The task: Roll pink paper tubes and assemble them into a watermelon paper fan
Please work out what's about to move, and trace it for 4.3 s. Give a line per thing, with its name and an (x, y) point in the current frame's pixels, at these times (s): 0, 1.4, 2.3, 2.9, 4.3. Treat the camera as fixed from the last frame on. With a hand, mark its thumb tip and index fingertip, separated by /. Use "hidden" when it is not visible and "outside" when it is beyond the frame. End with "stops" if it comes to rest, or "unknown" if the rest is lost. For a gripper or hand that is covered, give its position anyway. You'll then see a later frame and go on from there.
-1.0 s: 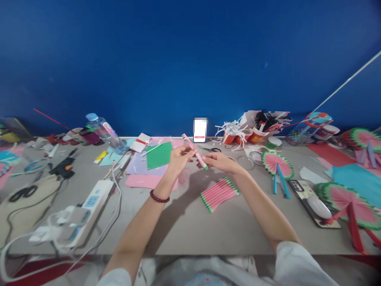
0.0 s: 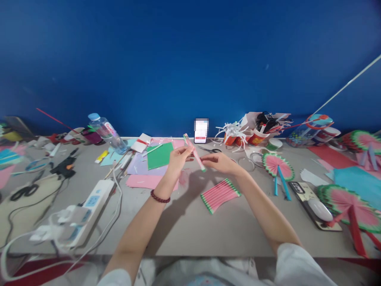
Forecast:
pink pleated paper with green edges: (195, 153) (189, 157) (204, 156) (198, 153) (200, 148)
left hand: (195, 147)/(194, 150) (196, 149)/(197, 151) (203, 159)/(203, 162) (200, 155)/(200, 160) (199, 155)/(203, 154)
right hand: (203, 162)/(198, 161) (209, 130)/(211, 119) (212, 148)/(211, 142) (207, 151)/(202, 151) (205, 152)/(199, 152)

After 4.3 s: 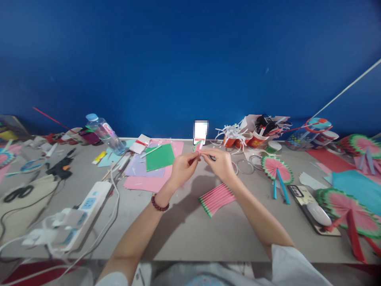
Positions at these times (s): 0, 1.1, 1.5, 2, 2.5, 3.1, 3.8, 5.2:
left hand: (198, 158)/(203, 156) (200, 158)/(203, 156) (202, 157)/(203, 156) (203, 158)/(204, 158) (198, 154)/(200, 158) (196, 153)/(198, 155) (196, 150)/(197, 152) (197, 154)/(198, 157)
right hand: (204, 155)/(198, 155) (204, 156)/(197, 156) (206, 154)/(201, 155) (203, 154)/(200, 155) (234, 135)/(234, 137) (235, 138)/(233, 139) (234, 138)/(231, 130) (200, 155)/(196, 155)

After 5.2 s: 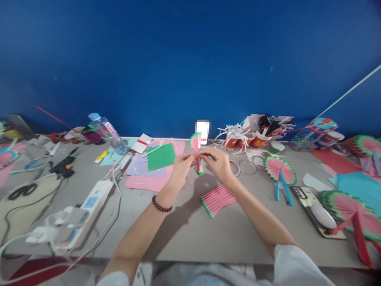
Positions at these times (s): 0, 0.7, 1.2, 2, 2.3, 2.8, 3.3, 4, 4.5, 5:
pink pleated paper with green edges: (197, 153) (199, 154) (199, 153) (196, 154) (197, 155) (198, 156) (198, 155) (199, 159) (183, 148) (191, 153)
left hand: (199, 154)/(200, 157) (199, 154)/(201, 160) (200, 153)/(202, 161) (198, 152)/(198, 165) (199, 152)/(198, 167) (200, 152)/(200, 166) (200, 152)/(200, 163) (201, 153)/(198, 165) (183, 144)/(182, 156) (194, 149)/(193, 153)
right hand: (202, 155)/(198, 155) (203, 157)/(200, 157) (204, 156)/(200, 155) (202, 158)/(197, 158) (202, 158)/(197, 158) (202, 157)/(199, 158) (202, 157)/(200, 159) (204, 156)/(200, 160) (201, 179)/(201, 184) unknown

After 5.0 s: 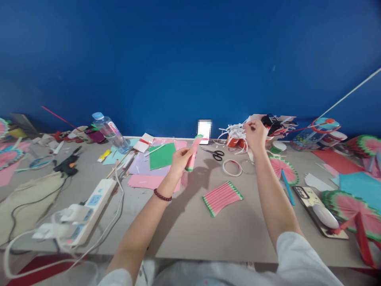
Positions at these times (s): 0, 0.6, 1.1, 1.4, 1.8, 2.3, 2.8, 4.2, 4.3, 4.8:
pink pleated paper with green edges: (193, 153) (198, 159) (200, 158) (206, 168) (210, 173) (212, 178) (211, 180) (189, 188) stops
pink pleated paper with green edges: (222, 199) (222, 199) (222, 199) (222, 199) (222, 199) (222, 199) (222, 199) (221, 195) (224, 198) (213, 204)
left hand: (196, 148)/(195, 152) (202, 154)/(199, 155) (205, 158)/(199, 156) (208, 170)/(209, 169) (210, 184)/(211, 177) (202, 178)/(206, 180) (203, 191)/(206, 180) (201, 175)/(196, 175) (200, 175)/(196, 175) (197, 172)/(193, 174)

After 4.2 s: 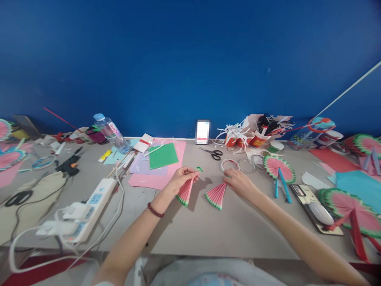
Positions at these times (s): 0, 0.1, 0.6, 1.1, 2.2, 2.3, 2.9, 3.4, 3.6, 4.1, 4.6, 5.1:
pink pleated paper with green edges: (188, 187) (187, 187) (189, 188) (179, 182) (192, 168) (193, 167) (197, 169) (199, 170) (200, 170) (200, 170) (198, 172) (202, 174)
pink pleated paper with green edges: (218, 193) (221, 196) (211, 202) (211, 207) (215, 169) (215, 168) (213, 169) (212, 170) (212, 170) (211, 170) (216, 172) (215, 174)
left hand: (199, 174)/(195, 174) (198, 173)/(194, 173) (196, 171)/(191, 173) (189, 167)/(184, 170) (197, 151)/(192, 152) (198, 150)/(192, 150) (200, 153)/(198, 155) (202, 155)/(200, 156) (203, 155)/(201, 156) (202, 156)/(201, 156) (203, 154)/(201, 155) (205, 156)/(202, 158)
right hand: (229, 181)/(225, 183) (224, 181)/(221, 183) (210, 186)/(209, 183) (198, 191)/(199, 185) (205, 154)/(208, 153) (205, 153)/(208, 152) (205, 154)/(210, 154) (206, 153)/(211, 153) (205, 153)/(209, 153) (206, 153)/(208, 152) (207, 155)/(206, 151) (213, 153)/(213, 155)

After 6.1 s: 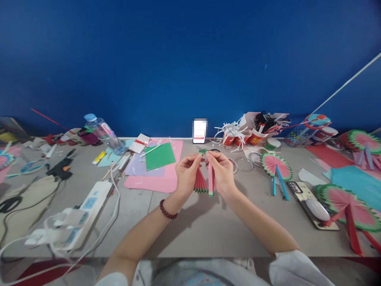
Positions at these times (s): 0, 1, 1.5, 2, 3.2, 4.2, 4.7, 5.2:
pink pleated paper with green edges: (199, 175) (197, 172) (198, 172) (198, 172) (196, 171) (196, 169) (194, 166) (194, 166)
pink pleated paper with green edges: (210, 174) (206, 174) (206, 173) (207, 173) (207, 170) (206, 167) (204, 164) (204, 163)
left hand: (201, 157)/(199, 159) (198, 155)/(196, 157) (199, 157)/(198, 158) (200, 158)/(198, 159) (201, 156)/(195, 151) (199, 155)/(193, 150) (196, 153)/(189, 148) (195, 152)/(189, 147)
right hand: (208, 155)/(209, 155) (202, 160)/(200, 154) (203, 160)/(202, 153) (204, 160)/(202, 153) (205, 161)/(201, 145) (208, 164)/(198, 149) (211, 173)/(196, 152) (213, 175)/(198, 153)

